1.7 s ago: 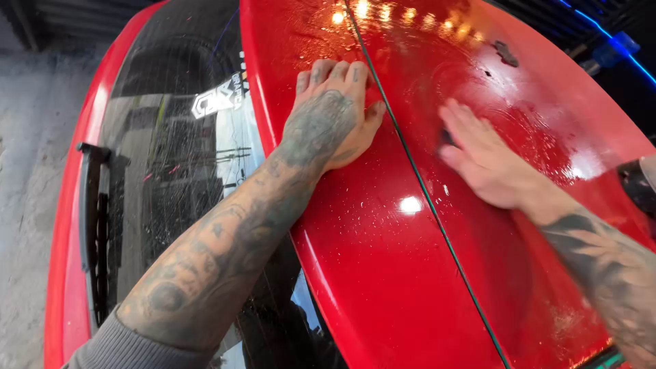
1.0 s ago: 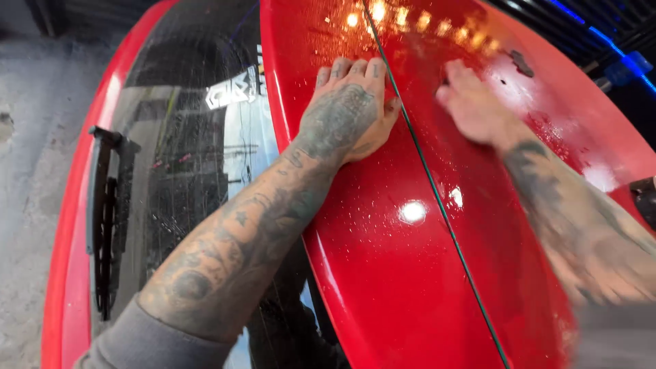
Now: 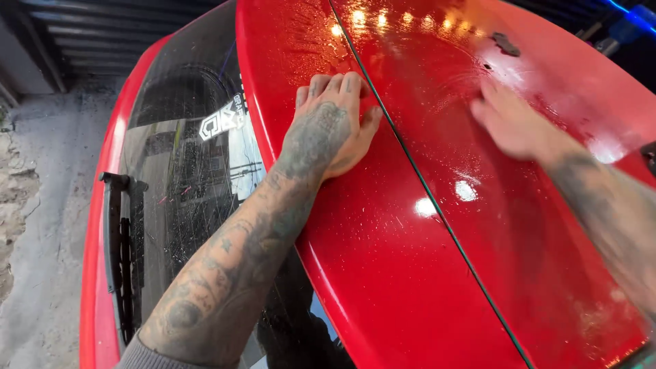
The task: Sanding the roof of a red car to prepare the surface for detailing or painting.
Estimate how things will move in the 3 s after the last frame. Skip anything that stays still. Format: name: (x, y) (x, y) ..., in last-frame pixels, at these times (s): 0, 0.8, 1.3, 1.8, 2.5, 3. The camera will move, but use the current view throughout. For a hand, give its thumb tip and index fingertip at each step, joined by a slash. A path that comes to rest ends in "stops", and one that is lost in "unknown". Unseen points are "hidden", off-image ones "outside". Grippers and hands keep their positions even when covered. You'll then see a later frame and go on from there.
black sandpaper piece: hidden hidden (479, 153) (556, 209) (464, 218) hidden
left hand: (378, 113)/(361, 93) (380, 111)/(361, 91) (382, 108)/(363, 87) (384, 109)/(367, 93) (389, 113)/(370, 93) (388, 106)/(366, 79)
right hand: (477, 106)/(487, 81) (502, 128)/(516, 102) (486, 166)/(502, 128) (536, 214)/(545, 165) (460, 229)/(452, 178) (417, 141)/(408, 107)

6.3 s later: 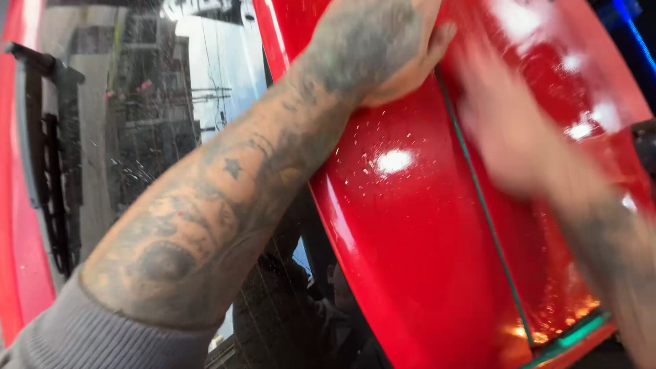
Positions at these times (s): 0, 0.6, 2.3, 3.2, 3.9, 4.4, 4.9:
black sandpaper piece: hidden hidden hidden hidden (558, 187) (539, 173) (539, 160)
left hand: (452, 29)/outside (459, 39)/outside (482, 12)/outside outside (498, 117)/(499, 68) (542, 211)/(556, 137) (539, 196)/(539, 136)
right hand: (468, 120)/(460, 79) (498, 233)/(496, 175) (436, 17)/outside (472, 66)/(471, 7) (562, 175)/(570, 116) outside outside

